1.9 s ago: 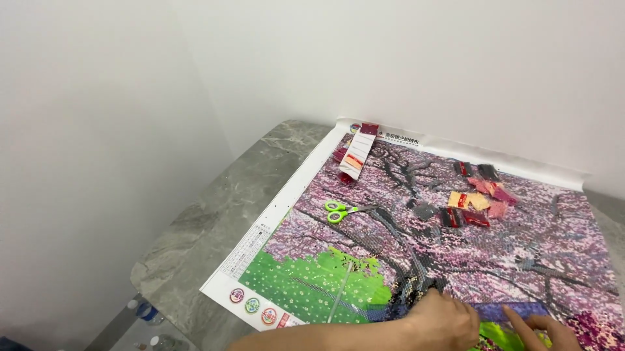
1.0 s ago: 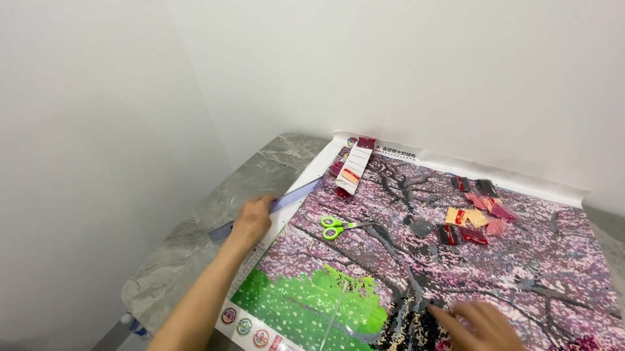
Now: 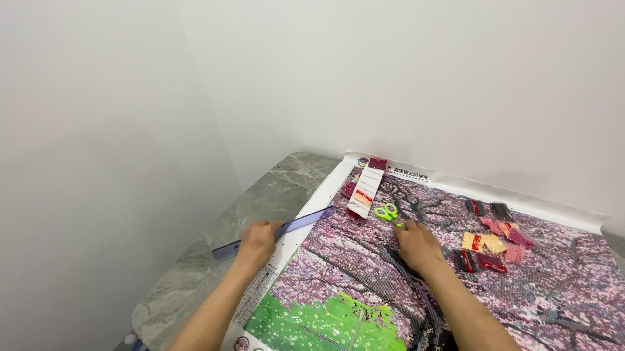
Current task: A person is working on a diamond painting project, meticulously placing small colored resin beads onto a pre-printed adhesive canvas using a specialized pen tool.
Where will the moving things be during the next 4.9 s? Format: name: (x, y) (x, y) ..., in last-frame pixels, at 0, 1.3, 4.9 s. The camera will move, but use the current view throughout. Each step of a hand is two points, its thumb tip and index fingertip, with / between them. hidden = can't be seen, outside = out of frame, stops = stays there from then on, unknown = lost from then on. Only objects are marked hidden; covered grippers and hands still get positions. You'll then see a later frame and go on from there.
translucent purple ruler: (276, 231) (276, 254) (339, 282)
white strip of bead packets: (367, 188) (371, 175) (376, 191)
left hand: (268, 232)/(282, 227) (269, 259)/(281, 235) (419, 330)/(404, 325)
right hand: (407, 241)/(398, 239) (389, 221)/(377, 200) outside

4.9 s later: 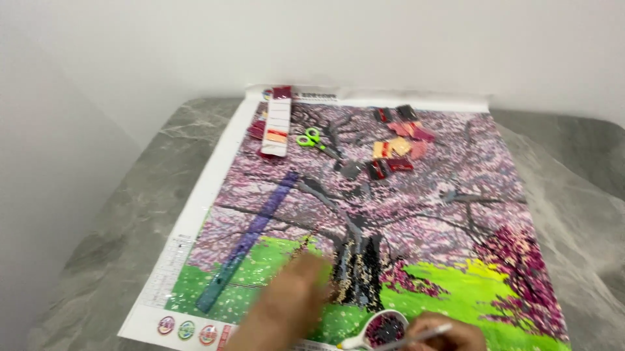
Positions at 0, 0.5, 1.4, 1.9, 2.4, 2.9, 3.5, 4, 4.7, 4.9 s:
white diamond painting pen: (414, 338) (357, 278) (369, 311) (379, 278) (361, 294) (374, 310) (374, 308) (373, 311) (384, 294) (382, 296)
left hand: (326, 257)/(319, 254) (385, 298)/(388, 298) (399, 323)/(399, 326) (386, 317)/(354, 241) (368, 294)/(384, 305) (381, 316)/(385, 315) (384, 316)/(387, 321) (379, 318)/(381, 315) (391, 306)/(388, 301) (391, 307)/(389, 299)
right hand: (396, 338)/(396, 335) (412, 334)/(413, 313) outside/(422, 336) outside/(428, 321) outside/(449, 344) outside/(441, 346) outside/(444, 346) outside/(442, 348) (452, 310)/(465, 300) (453, 310)/(464, 300)

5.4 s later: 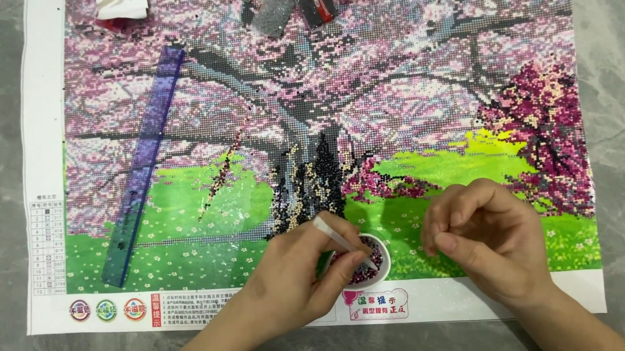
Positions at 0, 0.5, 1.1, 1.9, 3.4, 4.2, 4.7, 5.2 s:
white diamond painting pen: (346, 244) (345, 243) (345, 243) (344, 241) (288, 201) (289, 156) (301, 159) (307, 160)
left hand: (358, 258)/(355, 245) (359, 256)/(354, 248) (358, 254)/(351, 249) (356, 253)/(353, 243) (300, 199)/(313, 189) (307, 158)/(322, 144) (313, 163)/(321, 147) (317, 164)/(322, 150)
right hand: (439, 240)/(458, 227) (424, 232)/(439, 223) (417, 231)/(432, 221) (416, 230)/(431, 222) (393, 233)/(401, 240) (391, 235)/(387, 238) (392, 227)/(391, 231) (392, 226)/(389, 229)

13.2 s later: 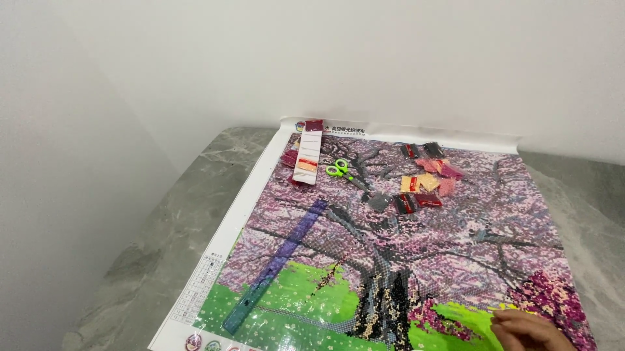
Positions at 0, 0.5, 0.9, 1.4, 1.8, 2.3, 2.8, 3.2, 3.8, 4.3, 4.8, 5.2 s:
white diamond painting pen: hidden hidden hidden (365, 212) (375, 212) (375, 221) (375, 224) (368, 221) (360, 249) (359, 249) (369, 214) (367, 227)
right hand: (492, 333)/(495, 324) (540, 335)/(597, 307) (511, 265)/(548, 237) (470, 233)/(490, 222) (441, 240)/(466, 229) (444, 244)/(471, 234) (448, 246)/(472, 236) (446, 243)/(468, 234) (448, 242)/(468, 244) (446, 245)/(466, 246) (449, 248)/(468, 247) (452, 248)/(473, 249)

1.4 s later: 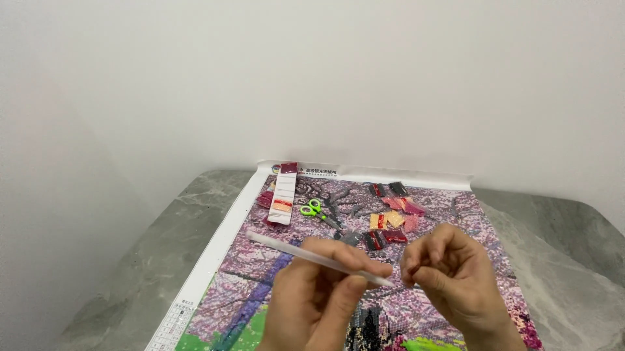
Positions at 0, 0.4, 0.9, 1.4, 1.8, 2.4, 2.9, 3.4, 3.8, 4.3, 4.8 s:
white diamond painting pen: (318, 259) (329, 258) (329, 267) (329, 270) (323, 268) (313, 294) (313, 294) (328, 259) (324, 272) (325, 283) (324, 283)
left hand: (363, 276)/(363, 269) (363, 260)/(364, 265) (363, 271)/(365, 271) (364, 273)/(364, 273) (357, 273)/(358, 274) (352, 284)/(352, 289) (352, 283)/(344, 287) (343, 262)/(341, 261) (348, 267)/(342, 273) (354, 275)/(342, 280) (356, 278)/(344, 279)
right hand: (415, 272)/(430, 262) (392, 280)/(415, 269) (395, 283)/(418, 273) (397, 285)/(419, 275) (396, 283)/(416, 273) (399, 281)/(418, 282) (398, 285)/(416, 284) (400, 287)/(418, 285) (402, 287)/(422, 287) (406, 287)/(425, 287) (405, 289)/(426, 293)

